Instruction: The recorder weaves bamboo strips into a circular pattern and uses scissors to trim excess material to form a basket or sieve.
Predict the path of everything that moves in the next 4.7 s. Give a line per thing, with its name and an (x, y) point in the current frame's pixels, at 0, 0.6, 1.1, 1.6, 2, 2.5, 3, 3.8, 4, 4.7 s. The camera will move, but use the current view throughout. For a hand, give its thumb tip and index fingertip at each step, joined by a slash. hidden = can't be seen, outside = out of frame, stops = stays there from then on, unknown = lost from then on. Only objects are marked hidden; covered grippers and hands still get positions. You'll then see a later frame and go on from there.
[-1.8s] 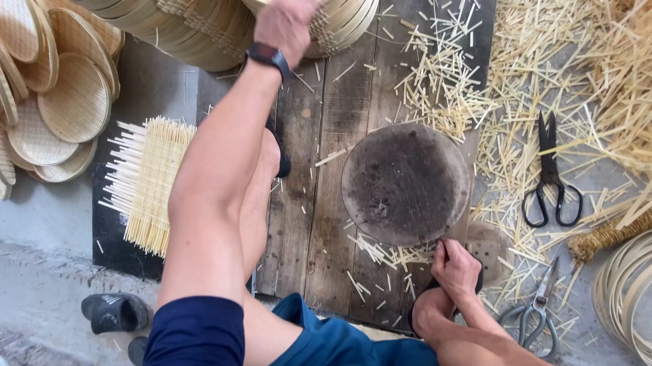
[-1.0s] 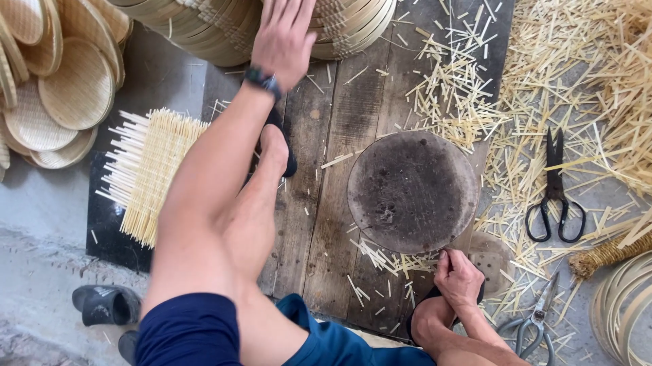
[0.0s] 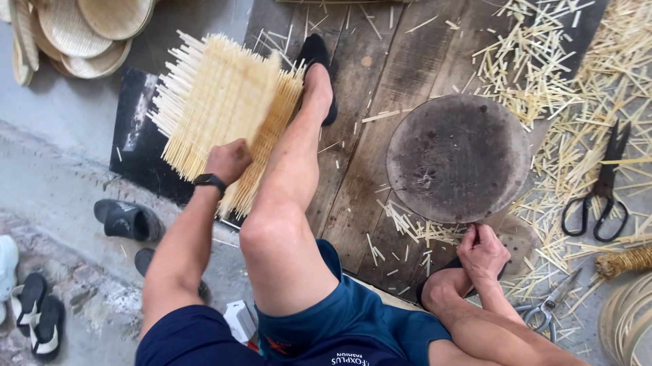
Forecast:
woven bamboo mat: (219, 107) (223, 104) (396, 108) (465, 152) (464, 151) (464, 148) (471, 146) (460, 157) stops
bamboo hoop: hidden hidden hidden hidden hidden hidden hidden outside (593, 142) (530, 136)
left hand: (248, 151)/(241, 148) (243, 153)/(239, 135) (324, 174)/(345, 151) (419, 184)/(407, 150) (414, 171)/(394, 135) (416, 217)/(453, 173) (421, 218)/(456, 176) (506, 140)/(496, 114) (456, 79)/(483, 76) (403, 95)/(412, 116)
right hand: (470, 227)/(473, 230) (475, 228)/(476, 228) (525, 206)/(500, 205) (512, 186)/(518, 179) (513, 186)/(520, 180) (515, 188)/(521, 183) outside outside outside outside

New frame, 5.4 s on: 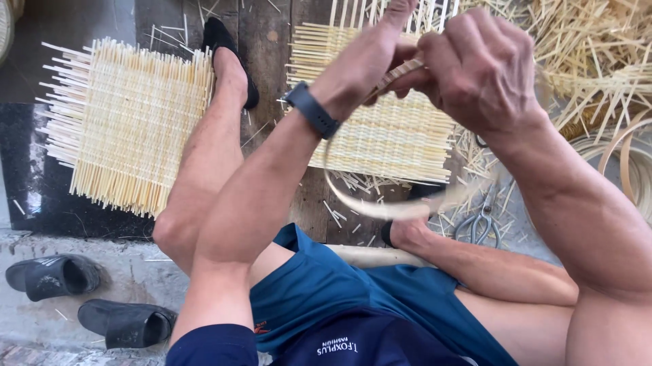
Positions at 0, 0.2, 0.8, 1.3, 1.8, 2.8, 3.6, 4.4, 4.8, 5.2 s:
bamboo hoop: (433, 137) (464, 149) (419, 30) (410, 69) (369, 101) (370, 105) (368, 107) (371, 111) (370, 121) (370, 116)
left hand: (394, 4)/(399, 74) (402, 10)/(392, 89) (298, 26)/(325, 22) (298, 33)/(313, 54) (302, 99)/(300, 95) (307, 108)/(304, 98) (303, 117)/(299, 109) (374, 54)/(370, 53) (370, 55)/(358, 66) (372, 49)/(357, 62)
right hand: (395, 83)/(432, 50) (393, 88)/(459, 72) (569, 14)/(515, 34) (525, 31)/(496, 63) (431, 106)/(437, 99) (433, 98)/(437, 97) (425, 109)/(431, 105) (389, 79)/(386, 63) (389, 64)/(387, 71) (410, 64)/(403, 95)

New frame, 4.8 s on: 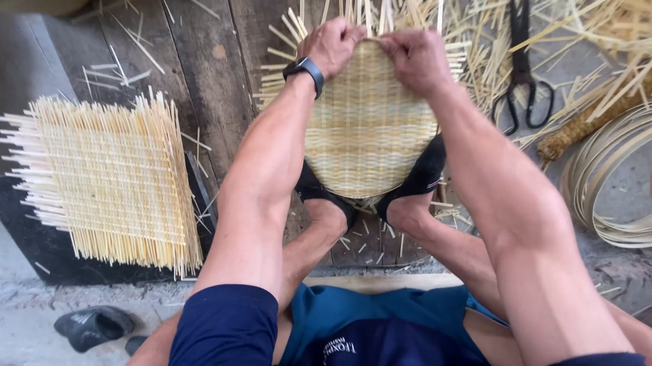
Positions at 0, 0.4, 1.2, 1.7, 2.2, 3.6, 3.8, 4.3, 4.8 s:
woven bamboo mat: (367, 117) (369, 109) (363, 109) (363, 109) (372, 113) (354, 110) (353, 112) (368, 109) (373, 115)
bamboo hoop: (369, 118) (369, 110) (363, 111) (363, 111) (372, 119) (354, 111) (353, 114) (368, 110) (373, 116)
round wooden mold with handles: hidden hidden hidden hidden (371, 93) (354, 111) (353, 114) (369, 110) (373, 116)
large black scissors: (521, 75) (521, 75) (521, 75) (521, 75) (521, 75) (425, 142) (477, 126) (465, 121) (450, 81)
left hand: (362, 29)/(350, 43) (364, 20)/(347, 41) (264, 57)/(269, 55) (276, 87)/(277, 89) (220, 92)/(257, 83) (384, 116)/(310, 88) (381, 118)/(310, 87) (396, 133)/(342, 81) (397, 133)/(343, 79)
right hand: (387, 43)/(386, 50) (416, 35)/(410, 76) (503, 41)/(507, 49) (473, 142)/(481, 136) (521, 102)/(488, 102) (407, 159)/(413, 171) (438, 158)/(450, 164) (458, 146)/(488, 144) (460, 99)/(497, 91)

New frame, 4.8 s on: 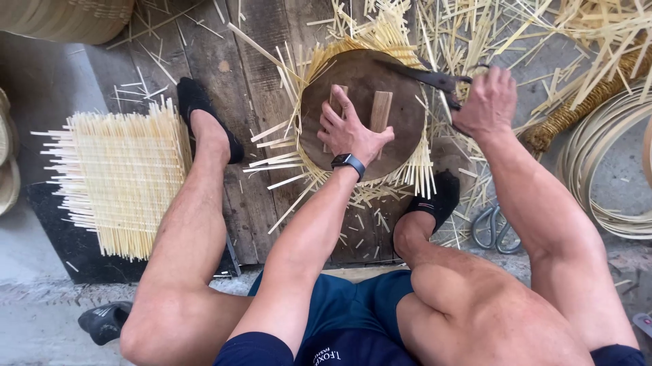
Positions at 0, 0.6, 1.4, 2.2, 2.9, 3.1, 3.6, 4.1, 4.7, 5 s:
woven bamboo mat: (362, 114) (364, 120) (356, 121) (353, 128) (346, 129) (346, 130) (346, 130) (346, 127) hidden hidden
bamboo hoop: (362, 115) (364, 121) (356, 122) (353, 128) stops
round wooden mold with handles: (362, 115) (364, 121) (356, 122) (353, 128) stops
large black scissors: (440, 80) (437, 80) (430, 82) (461, 86) (432, 90) (419, 85) (410, 82) (410, 78) (418, 82) (421, 88)
left hand: (387, 130)/(331, 83) (380, 151)/(349, 83) (390, 141)/(327, 96) (357, 177)/(361, 103) (386, 156)/(358, 99) (372, 157)/(356, 98) (360, 170)/(372, 112) (349, 161)/(373, 128) (350, 164)/(371, 154) (351, 170)/(366, 166)
right hand: (449, 96)/(483, 84) (457, 97)/(476, 85) (448, 99)/(473, 82) (478, 101)/(497, 105) (449, 100)/(473, 96) (434, 95)/(451, 70) (439, 95)/(451, 75) (431, 96)/(451, 81) (450, 88)/(463, 90) (464, 89)/(470, 94)

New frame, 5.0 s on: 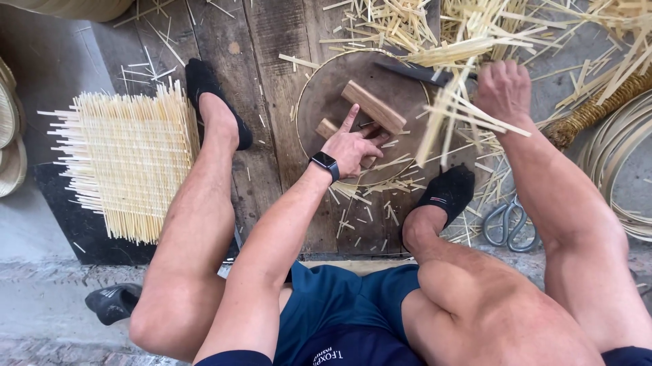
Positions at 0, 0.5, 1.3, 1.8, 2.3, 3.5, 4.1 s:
bamboo hoop: (363, 117) (359, 123) (360, 124) (359, 123) (363, 126) (367, 130) (373, 122)
round wooden mold with handles: (363, 117) (359, 123) (360, 124) (359, 123) (363, 126) (367, 130) (373, 122)
large black scissors: (440, 78) (437, 72) (586, 66) (476, 91) (501, 74) (517, 94) (517, 94)
left hand: (364, 162)/(380, 158) (347, 166)/(362, 167) (345, 168)/(355, 173) (342, 167)/(355, 170) (368, 80)/(371, 74) (312, 104)/(305, 100) (321, 158)/(329, 158)
right hand: (486, 80)/(493, 85) (482, 73)/(491, 77) (567, 97)/(578, 97) (476, 108)/(492, 112) (483, 105)/(509, 112) (420, 151)/(428, 156) (433, 140)/(429, 143)

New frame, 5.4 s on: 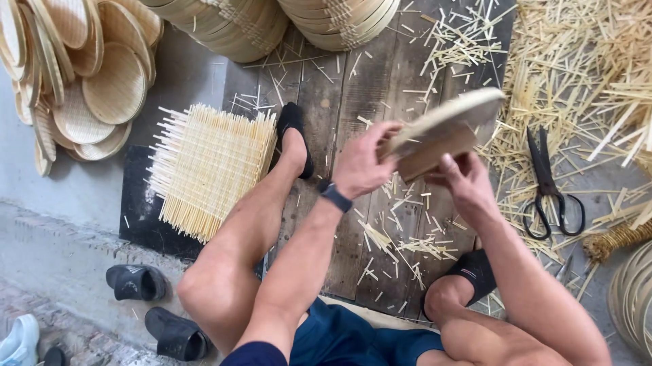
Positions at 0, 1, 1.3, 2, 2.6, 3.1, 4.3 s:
woven bamboo mat: (440, 117) (432, 116) (396, 101) (414, 173) (431, 152) outside outside
bamboo hoop: (440, 122) (430, 117) (393, 103) (415, 172) (431, 151) outside outside
round wooden mold with handles: (442, 137) (476, 203) (454, 180) hidden hidden (430, 163) (430, 163)
left hand: (394, 158)/(399, 129) (412, 96)/(414, 78) (350, 51)/(349, 47) (384, 114)/(384, 122) (424, 230)/(441, 210) (353, 11)/(360, 11) outside
right hand: (438, 162)/(450, 154) (491, 214)/(480, 196) (464, 216)/(460, 204) (473, 231)/(467, 225) (462, 227)/(462, 226) (464, 224)/(466, 223) (468, 225)/(470, 223)

